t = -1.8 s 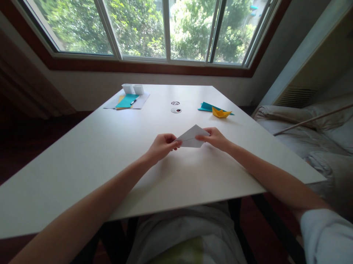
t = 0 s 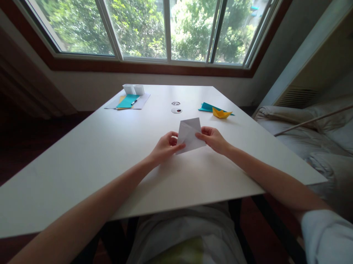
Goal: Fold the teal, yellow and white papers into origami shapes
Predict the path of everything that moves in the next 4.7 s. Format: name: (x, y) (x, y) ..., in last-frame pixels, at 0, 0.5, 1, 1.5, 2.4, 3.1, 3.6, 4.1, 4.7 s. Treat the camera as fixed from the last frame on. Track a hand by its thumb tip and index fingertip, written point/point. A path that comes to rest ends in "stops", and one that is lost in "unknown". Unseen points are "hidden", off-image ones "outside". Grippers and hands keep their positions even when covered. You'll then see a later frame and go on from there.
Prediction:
white folded origami paper: (190, 135) (188, 137) (187, 136) (184, 133) (187, 147) (187, 146) (187, 146) (189, 148) (189, 149)
left hand: (187, 146)/(181, 140) (182, 140)/(176, 131) (180, 139)/(176, 132) (178, 137)/(174, 132) (180, 156)/(184, 149) (181, 156)/(185, 150) (183, 158)/(185, 151) (178, 147)/(179, 149) (177, 146)/(179, 146)
right hand: (197, 134)/(196, 134) (196, 137)/(195, 135) (198, 137)/(193, 130) (197, 137)/(197, 139) (199, 155)/(191, 144) (200, 150)/(194, 145) (197, 145)/(195, 147) (197, 143)/(196, 142) (197, 142)/(196, 144)

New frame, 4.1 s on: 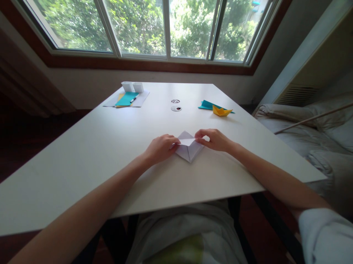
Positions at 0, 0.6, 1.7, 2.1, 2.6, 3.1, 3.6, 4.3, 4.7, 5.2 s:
left hand: (178, 145)/(179, 147) (176, 144)/(178, 144) (177, 139)/(173, 147) (173, 137)/(171, 141) (174, 136)/(169, 139) (179, 138)/(172, 141) (177, 139)/(178, 139) (185, 153)/(185, 142) (186, 155)/(187, 141) (186, 155)/(188, 144)

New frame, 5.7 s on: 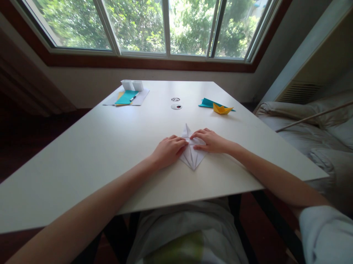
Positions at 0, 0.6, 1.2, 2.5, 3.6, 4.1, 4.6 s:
white folded origami paper: (191, 150) (191, 148) (191, 150) (201, 153) (199, 151) (189, 144) (185, 141)
left hand: (185, 148)/(189, 146) (191, 159)/(189, 143) (194, 174)/(191, 143) (199, 173)/(200, 162) (192, 153)/(195, 150) (186, 149)/(182, 139) (181, 144)/(179, 137)
right hand: (194, 148)/(190, 140) (193, 161)/(189, 140) (194, 162)/(189, 138) (194, 146)/(187, 135) unknown

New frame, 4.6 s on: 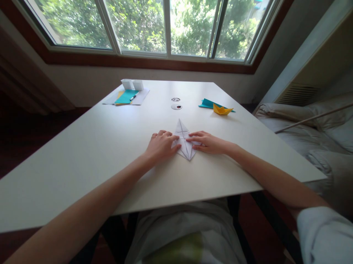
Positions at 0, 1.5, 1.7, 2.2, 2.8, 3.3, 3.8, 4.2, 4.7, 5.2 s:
white folded origami paper: (185, 142) (183, 137) (180, 134) (181, 129) (183, 134) (186, 143) (184, 145) (187, 145) (182, 145) (183, 144)
left hand: (181, 144)/(179, 138) (178, 134)/(176, 130) (175, 130)/(171, 126) (173, 129)/(171, 125) (169, 129)/(168, 128) (177, 147)/(184, 143) (173, 141)/(176, 139) (179, 144)/(180, 140) (171, 144)/(172, 144) (174, 141)/(173, 144)
right hand: (193, 147)/(185, 141) (193, 137)/(192, 124) (195, 127)/(190, 129) (194, 133)/(190, 133) (195, 143)/(190, 140) (194, 146)/(189, 140) (199, 156)/(190, 144) (198, 154)/(191, 145) (200, 153)/(188, 145) (199, 149)/(188, 146)

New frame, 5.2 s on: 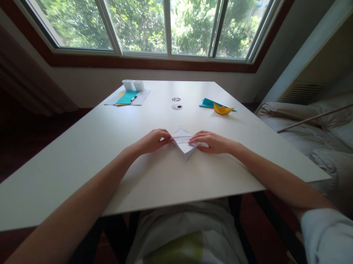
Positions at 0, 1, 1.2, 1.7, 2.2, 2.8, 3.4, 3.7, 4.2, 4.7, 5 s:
left hand: (174, 140)/(173, 144) (172, 147)/(176, 146) (173, 146)/(177, 147) (174, 146)/(178, 145) (179, 144)/(178, 146) (180, 147)/(180, 138) (179, 160)/(180, 143) (177, 153)/(179, 144) (175, 144)/(179, 145) (174, 142)/(177, 142) (173, 142)/(178, 139)
right hand: (199, 148)/(188, 145) (197, 143)/(192, 144) (202, 145)/(191, 144) (199, 145)/(191, 146) (194, 144)/(190, 146) (191, 145)/(191, 141) (195, 154)/(190, 141) (196, 150)/(191, 142) (197, 143)/(193, 143) (194, 140)/(188, 138) (196, 141)/(187, 137)

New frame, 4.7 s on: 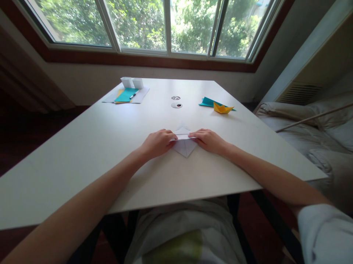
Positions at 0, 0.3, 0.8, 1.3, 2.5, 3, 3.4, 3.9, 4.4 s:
left hand: (173, 141)/(177, 141) (173, 141)/(178, 138) (172, 141)/(180, 138) (173, 140)/(179, 139) (175, 135)/(171, 140) stops
right hand: (194, 139)/(188, 137) (195, 140)/(187, 136) (194, 142)/(185, 136) (196, 140)/(187, 137) (197, 135)/(196, 137) (200, 136)/(201, 135) (200, 137)/(205, 135) (196, 137)/(203, 137) (195, 137)/(198, 137)

